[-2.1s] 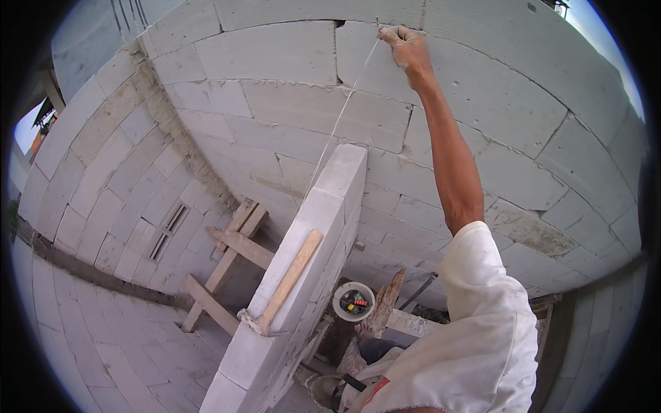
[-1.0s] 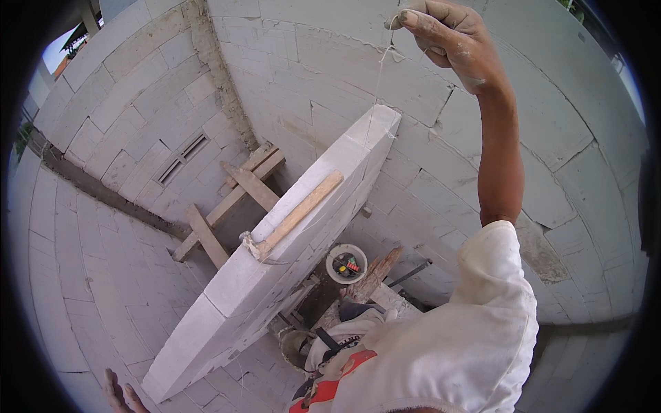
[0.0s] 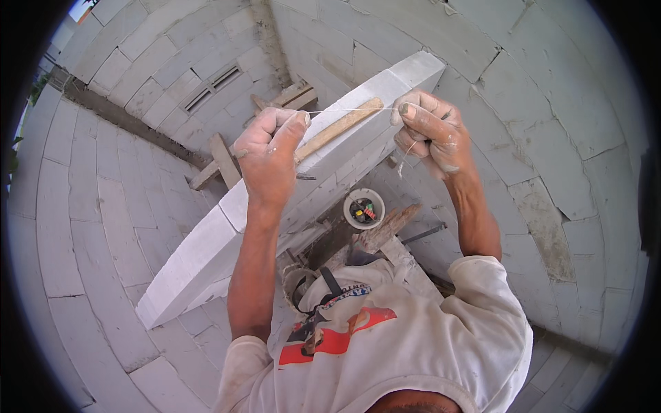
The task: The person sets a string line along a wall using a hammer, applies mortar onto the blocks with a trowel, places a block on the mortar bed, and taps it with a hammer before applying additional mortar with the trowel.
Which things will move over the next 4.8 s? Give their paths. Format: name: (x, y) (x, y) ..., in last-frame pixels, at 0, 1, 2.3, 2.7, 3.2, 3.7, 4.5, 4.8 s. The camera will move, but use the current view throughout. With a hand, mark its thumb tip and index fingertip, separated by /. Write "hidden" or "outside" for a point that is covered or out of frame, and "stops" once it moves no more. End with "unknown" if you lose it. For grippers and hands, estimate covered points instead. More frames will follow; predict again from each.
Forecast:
thin white string line: (353, 109) (346, 222) (340, 159) (343, 164) (339, 169) (355, 180) (400, 150) (403, 144)
left hand: (297, 115)/(302, 120) (308, 225)/(272, 164) (337, 164)/(343, 161) (336, 167)/(348, 170) (337, 171)/(343, 171) (349, 177)/(349, 183) (400, 167)/(401, 159) (399, 144)/(400, 146)
right hand: (409, 104)/(399, 119) (395, 182)/(394, 184) (360, 177)/(356, 160) (358, 172)/(356, 157) (363, 183)/(355, 164) (372, 184)/(366, 171) (407, 151)/(409, 145) (414, 147)/(416, 140)

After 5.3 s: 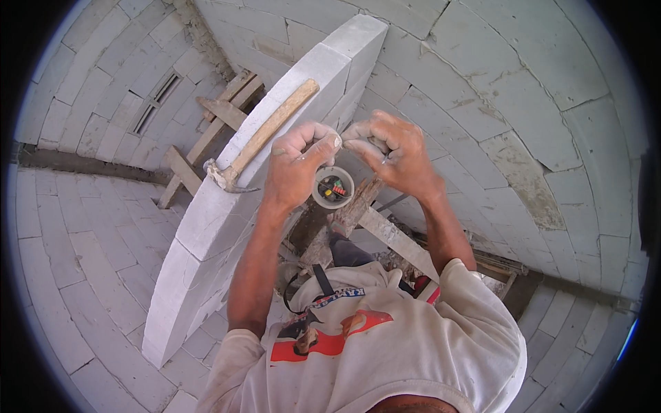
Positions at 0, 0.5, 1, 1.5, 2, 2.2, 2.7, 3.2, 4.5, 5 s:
thin white string line: (339, 141) (346, 144) (387, 75) outside outside outside outside outside (267, 91) (97, 271)
left hand: (331, 139)/(335, 144) (338, 148)/(338, 147) (373, 101)/(371, 104) outside outside outside outside outside (227, 203)/(240, 210) (119, 397)/(121, 395)
right hand: (358, 145)/(358, 134) (356, 150)/(357, 143) (409, 59)/(412, 58) outside unknown

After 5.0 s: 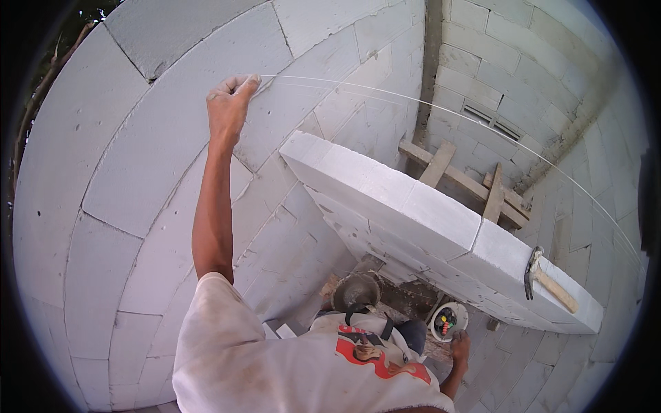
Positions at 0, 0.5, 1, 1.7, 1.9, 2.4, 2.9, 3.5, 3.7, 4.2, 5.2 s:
thin white string line: (454, 114) (442, 50) (457, 58) (454, 93) (379, 169) (364, 209) (386, 222) (383, 240) (387, 256) (397, 265) (397, 284)
left hand: (256, 79)/(253, 83) (196, 41)/(188, 43) (194, 44)/(185, 47) (212, 49)/(212, 51) (268, 80)/(264, 78) (358, 205)/(359, 195) (376, 222)/(380, 220) (378, 235)/(382, 241) (380, 249)/(382, 255) (390, 264)/(390, 267) (385, 283)/(387, 281)
right hand: (455, 334)/(455, 333) (452, 339)/(452, 338) (455, 350)/(454, 347) (440, 347)/(440, 350) (422, 315)/(430, 308) (365, 221)/(374, 216) (387, 243)/(392, 235) (390, 260)/(393, 250) (398, 267)/(401, 257) (395, 283)/(402, 276) (408, 294)/(413, 291)

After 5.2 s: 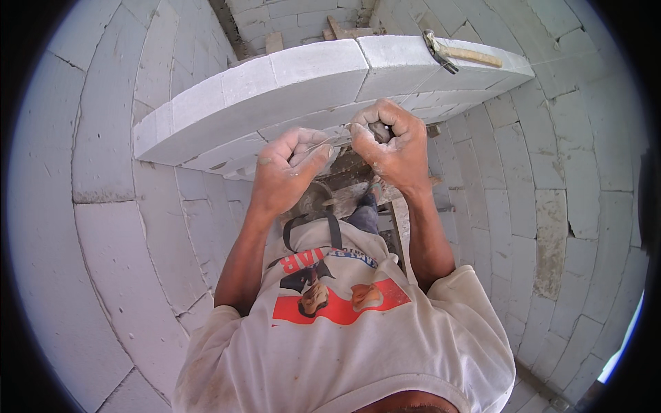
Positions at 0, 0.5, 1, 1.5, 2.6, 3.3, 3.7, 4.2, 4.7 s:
claw hammer with wooden handle: (464, 55) (464, 55) (464, 55) (464, 55) (464, 55) (464, 55) (461, 54) (365, 93) (165, 36)
thin white string line: (339, 137) (324, 118) (328, 127) (177, 143) (267, 120) outside hidden outside hidden
left hand: (327, 148)/(326, 147) (325, 131)/(324, 129) (321, 133)/(318, 127) (209, 162)/(221, 156) (122, 214)/(119, 202) unknown
right hand: (358, 133)/(359, 128) (360, 137)/(353, 100) (343, 129)/(344, 82) (161, 103)/(125, 94) (217, 303)/(198, 309) (485, 80)/(475, 54) (485, 77)/(484, 63) (389, 128)/(389, 128) (206, 62)/(193, 24)

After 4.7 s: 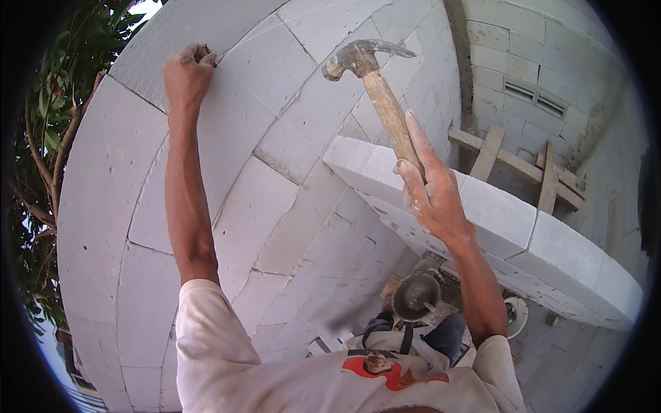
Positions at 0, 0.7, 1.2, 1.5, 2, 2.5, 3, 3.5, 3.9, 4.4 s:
claw hammer with wooden handle: (388, 109) (247, 31) (252, 40) (255, 45) (259, 48) (456, 249) (577, 364) hidden hidden hidden
thin white string line: (263, 31) (422, 4) (410, 15) (408, 19) (415, 20) hidden hidden hidden hidden hidden
left hand: (210, 55)/(203, 57) (212, 58)/(203, 55) (211, 60)/(204, 57) (212, 62)/(207, 58) (212, 63)/(206, 59) (356, 223)/(355, 223) (377, 286)/(383, 284) (366, 291)/(367, 290) (388, 284)/(389, 286) (401, 257)/(406, 259)
right hand: (405, 166)/(413, 120) (282, 59)/(264, 22) (288, 67)/(269, 32) (288, 72)/(274, 41) (289, 82)/(277, 44) (430, 279)/(449, 264) (549, 360)/(566, 356) unknown

